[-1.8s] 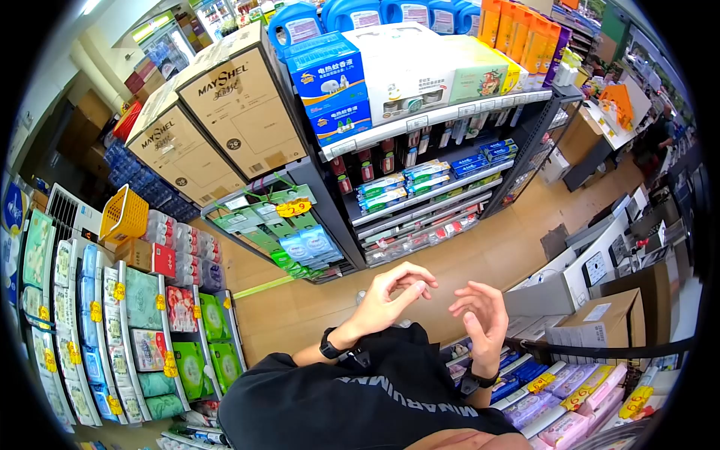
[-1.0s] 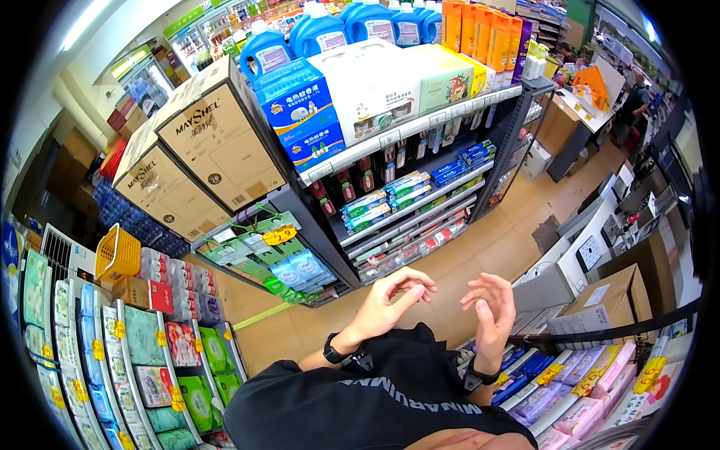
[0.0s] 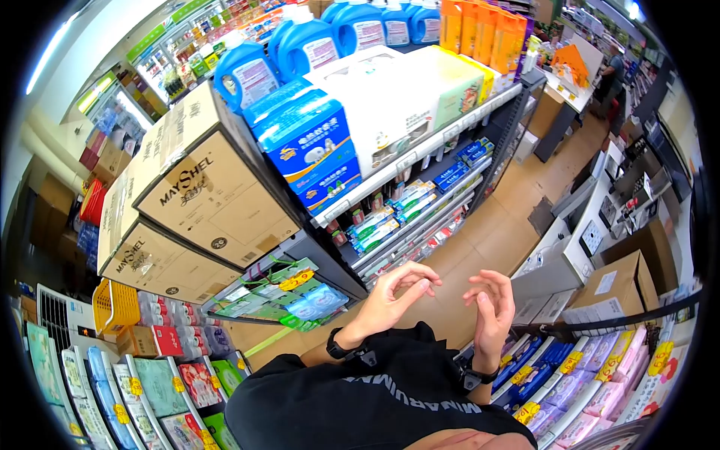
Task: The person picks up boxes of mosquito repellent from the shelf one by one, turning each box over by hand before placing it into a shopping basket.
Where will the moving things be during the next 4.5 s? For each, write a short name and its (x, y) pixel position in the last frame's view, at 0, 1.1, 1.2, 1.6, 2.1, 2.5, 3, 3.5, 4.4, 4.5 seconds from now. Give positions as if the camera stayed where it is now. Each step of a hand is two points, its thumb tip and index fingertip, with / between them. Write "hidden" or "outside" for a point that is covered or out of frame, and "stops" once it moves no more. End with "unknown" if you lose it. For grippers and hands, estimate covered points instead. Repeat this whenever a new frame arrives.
blue mosquito repellent box: (304, 135) (304, 135) (305, 133) (308, 142) (294, 227) (267, 325) (260, 393) (276, 408) (282, 410) (279, 416)
left hand: (425, 284)/(434, 276) (314, 184)/(262, 165) (316, 176)/(263, 163) (335, 180)/(275, 176) (324, 283)/(283, 284) (301, 379)/(275, 388) (294, 439)/(257, 443) outside outside outside

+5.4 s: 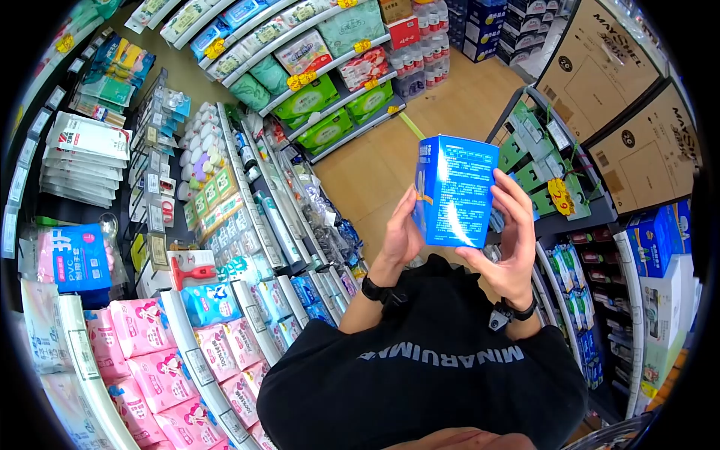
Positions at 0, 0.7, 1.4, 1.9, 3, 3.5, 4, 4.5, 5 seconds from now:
blue mosquito repellent box: (456, 191) (441, 170) (434, 164) (414, 162) (368, 29) outside outside outside outside
left hand: (409, 192)/(429, 177) (383, 185)/(406, 192) (389, 192)/(390, 173) (373, 196)/(369, 167) (346, 40)/(337, 34) (354, 1)/outside outside outside outside
right hand: (457, 251)/(494, 187) (488, 193)/(491, 169) (481, 195)/(476, 184) (451, 191)/(460, 164) (392, 38)/(396, 25) (389, 0)/outside outside outside outside

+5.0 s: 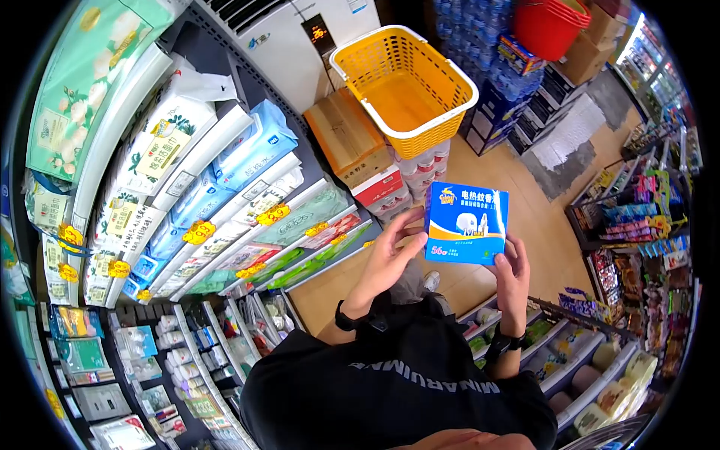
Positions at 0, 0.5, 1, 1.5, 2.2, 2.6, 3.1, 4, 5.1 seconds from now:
blue mosquito repellent box: (466, 224) (428, 84) (376, 69) (378, 91) (380, 98) (379, 90) (379, 90) (379, 90) hidden
left hand: (425, 238)/(422, 210) (391, 138)/(387, 125) (376, 103)/(372, 94) (376, 103)/(372, 98) (388, 98)/(384, 96) (380, 87)/(377, 83) (405, 85)/(395, 75) (317, 372)/(300, 358) (213, 388)/(206, 370)
right hand: (497, 255)/(500, 231) (468, 98)/(465, 92) (393, 59)/(396, 65) (392, 85)/(392, 88) (390, 92)/(395, 94) (381, 55)/(378, 59) (476, 82)/(457, 72) (348, 315)/(311, 299) (224, 337)/(209, 316)

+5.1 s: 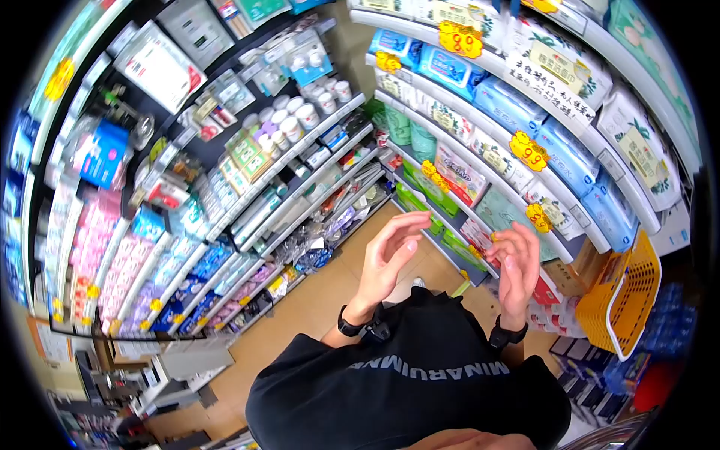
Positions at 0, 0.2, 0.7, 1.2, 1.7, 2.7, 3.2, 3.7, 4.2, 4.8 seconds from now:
blue mosquito repellent box: hidden hidden hidden hidden hidden outside outside outside outside (161, 449)
left hand: (415, 243)/(424, 219) (430, 214)/(441, 195) (383, 205)/(409, 201) (297, 291)/(323, 305) (231, 385)/(248, 401) outside outside outside outside (176, 434)/(179, 443)
right hand: (508, 257)/(514, 223) (510, 244)/(520, 216) (429, 284)/(459, 271) (270, 372)/(298, 389) (193, 411)/(207, 431) outside outside outside outside (162, 436)/(159, 448)

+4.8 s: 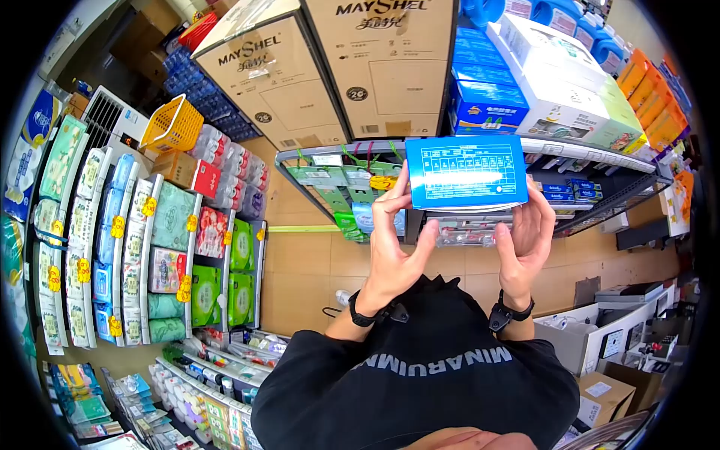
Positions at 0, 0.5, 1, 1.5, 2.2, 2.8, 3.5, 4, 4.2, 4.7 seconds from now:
blue mosquito repellent box: (466, 173) (440, 179) (449, 185) (445, 191) (463, 215) (448, 205) (433, 214) (428, 224) (427, 226) (396, 225)
left hand: (434, 223)/(410, 196) (405, 219)/(389, 205) (417, 225)/(404, 205) (418, 238)/(416, 201) (447, 265)/(445, 250) (424, 250)/(424, 226) (390, 212)/(398, 210) (391, 218)/(414, 215) (392, 220)/(416, 219) (355, 227)/(369, 225)
right hand: (500, 224)/(527, 186) (480, 221)/(502, 185) (484, 218)/(508, 186) (488, 209)/(493, 187) (478, 223)/(467, 207) (486, 213)/(481, 193) (479, 238)/(492, 194) (450, 261)/(467, 211) (448, 263)/(464, 212) (449, 243)/(445, 216)

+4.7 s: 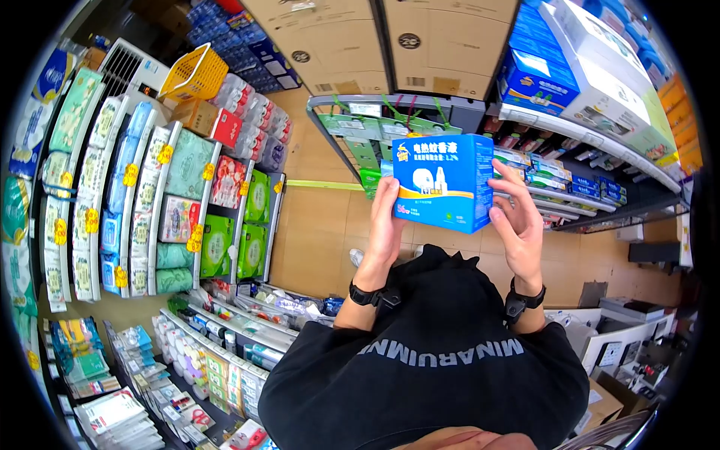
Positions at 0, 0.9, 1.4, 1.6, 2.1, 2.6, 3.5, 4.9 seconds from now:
blue mosquito repellent box: (442, 182) (240, 209) (180, 207) (172, 193) (168, 132) (195, 79) (192, 56) (178, 69)
left hand: (392, 181)/(407, 181) (229, 247)/(219, 243) (174, 235)/(169, 234) (167, 219)/(163, 218) (164, 151)/(162, 154) (183, 93)/(183, 97) (182, 66)/(183, 69) (167, 75)/(168, 74)
right hand: (493, 211)/(494, 182) (274, 208)/(268, 175) (199, 199)/(196, 178) (188, 184)/(186, 166) (177, 119)/(178, 110) (205, 70)/(208, 64) (200, 47)/(204, 43) (180, 70)/(179, 61)

